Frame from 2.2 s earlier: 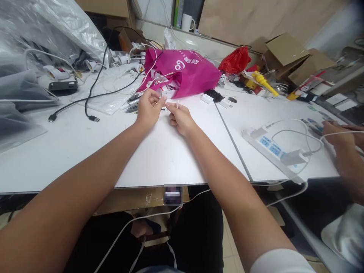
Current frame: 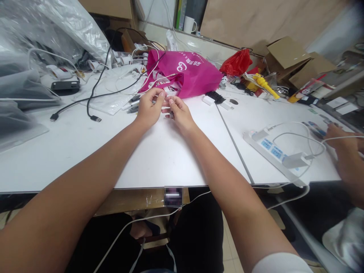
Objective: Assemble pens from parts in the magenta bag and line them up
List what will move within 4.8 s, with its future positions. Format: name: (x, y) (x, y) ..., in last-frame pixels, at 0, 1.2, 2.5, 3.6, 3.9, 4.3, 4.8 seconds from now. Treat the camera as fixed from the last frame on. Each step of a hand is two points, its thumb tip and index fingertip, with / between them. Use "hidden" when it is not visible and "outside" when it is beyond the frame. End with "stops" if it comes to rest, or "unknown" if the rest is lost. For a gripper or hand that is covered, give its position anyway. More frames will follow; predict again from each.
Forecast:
white and clear pen: (167, 99) (174, 109) (176, 106) (176, 105) (176, 105) (165, 102) (164, 102)
left hand: (166, 93)/(166, 97) (177, 115)/(175, 115) (178, 112)/(179, 115) (177, 114)/(180, 114) (177, 113)/(179, 106) (166, 95)/(165, 100) (165, 90)/(160, 82)
right hand: (161, 94)/(166, 100) (169, 91)/(171, 95) (175, 95)/(172, 91) (173, 96)/(176, 98) (176, 93)/(180, 94) (167, 109)/(164, 107) (167, 111)/(164, 107)

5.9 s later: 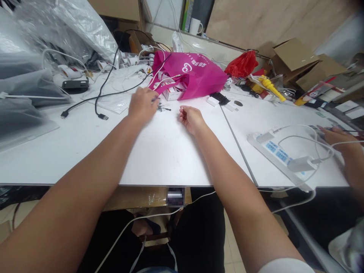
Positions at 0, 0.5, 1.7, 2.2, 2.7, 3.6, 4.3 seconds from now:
white and clear pen: (154, 99) hidden (162, 98) (173, 111) (172, 107) (178, 103) (171, 104)
left hand: (157, 101)/(159, 98) (149, 98)/(142, 104) (169, 98)/(168, 102) (174, 115)/(170, 119) (175, 110)/(171, 115) (176, 102)/(176, 113) (170, 89)/(174, 104)

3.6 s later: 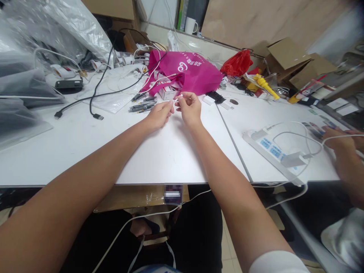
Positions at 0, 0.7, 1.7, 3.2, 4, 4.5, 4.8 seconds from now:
white and clear pen: (173, 102) (166, 103) (157, 105) hidden hidden hidden hidden
left hand: (172, 101)/(171, 112) (166, 88)/(170, 103) (161, 85)/(155, 100) unknown
right hand: (175, 92)/(180, 95) (168, 96)/(167, 93) (169, 108)/(166, 111) (178, 107)/(174, 108) (176, 109)/(172, 110) stops

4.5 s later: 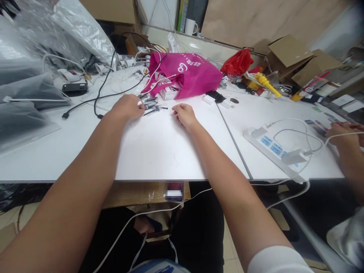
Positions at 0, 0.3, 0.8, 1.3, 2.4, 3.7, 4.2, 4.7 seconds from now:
white and clear pen: hidden hidden hidden hidden (163, 106) (165, 102) (136, 83) (132, 82)
left hand: (140, 112)/(143, 113) (143, 111)/(142, 112) (148, 113)/(146, 113) (148, 115)/(144, 114) (165, 111)/(163, 114) (167, 104)/(167, 110) (139, 81)/(140, 91) (136, 79)/(139, 89)
right hand: (175, 109)/(172, 109) (175, 108)/(173, 109) (175, 109)/(172, 109) (176, 108)/(173, 109) (171, 100)/(173, 105) (164, 93)/(169, 100) (172, 107)/(168, 103) unknown

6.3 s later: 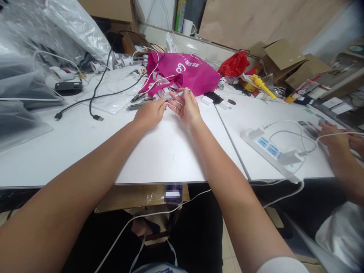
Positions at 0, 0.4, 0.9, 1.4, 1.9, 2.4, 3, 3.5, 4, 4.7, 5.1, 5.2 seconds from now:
clear pen barrel: (180, 93) (179, 93) (174, 96) (171, 97) (172, 99) (173, 99) (173, 100) hidden hidden hidden hidden hidden
left hand: (167, 104)/(166, 110) (166, 105)/(166, 110) (167, 105)/(168, 101) (167, 106)/(166, 107) (167, 107)/(166, 109) (167, 106)/(167, 110) (168, 107)/(168, 105) (167, 106)/(168, 110) (168, 106)/(168, 108) (170, 104)/(170, 111) (173, 101)/(168, 111) (175, 101)/(169, 113)
right hand: (184, 78)/(178, 91) (176, 80)/(173, 91) (169, 84)/(166, 97) (166, 88)/(166, 100) (163, 91)/(169, 105) (163, 89)/(172, 105) (163, 90)/(173, 105) (163, 89)/(171, 104) (164, 89)/(172, 103) (161, 92)/(170, 104) (163, 87)/(169, 103) (166, 85)/(170, 101)

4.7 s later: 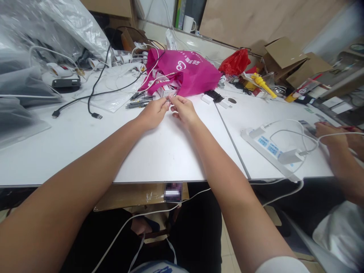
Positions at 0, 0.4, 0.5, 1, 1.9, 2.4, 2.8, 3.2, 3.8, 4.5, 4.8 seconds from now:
white and clear pen: (168, 100) (167, 99) (169, 99) (171, 102) (199, 108) (199, 115) (199, 115) (199, 115) (199, 115) (199, 115) hidden
small black pen part: hidden hidden hidden hidden (163, 107) (163, 107) (161, 108) (165, 110) (170, 109) (173, 107) (188, 104)
clear pen cap: hidden hidden hidden hidden (153, 111) (153, 111) (155, 107) (157, 108) (162, 99) (161, 96) (162, 94)
left hand: (170, 102)/(171, 110) (174, 99)/(168, 109) (175, 99)/(169, 111) (178, 109)/(170, 115) (138, 80)/(138, 94) (153, 97)/(150, 100) (158, 111)/(159, 110) (159, 113)/(160, 112) (160, 104)/(164, 105) stops
right hand: (161, 90)/(170, 102) (163, 85)/(169, 101) (167, 82)/(170, 99) (168, 86)/(171, 100) (201, 109)/(202, 110) (176, 106)/(173, 101) (163, 108)/(159, 110) (171, 109)/(165, 112) (173, 111)/(169, 110) (176, 110)/(172, 108) (188, 106)/(187, 105)

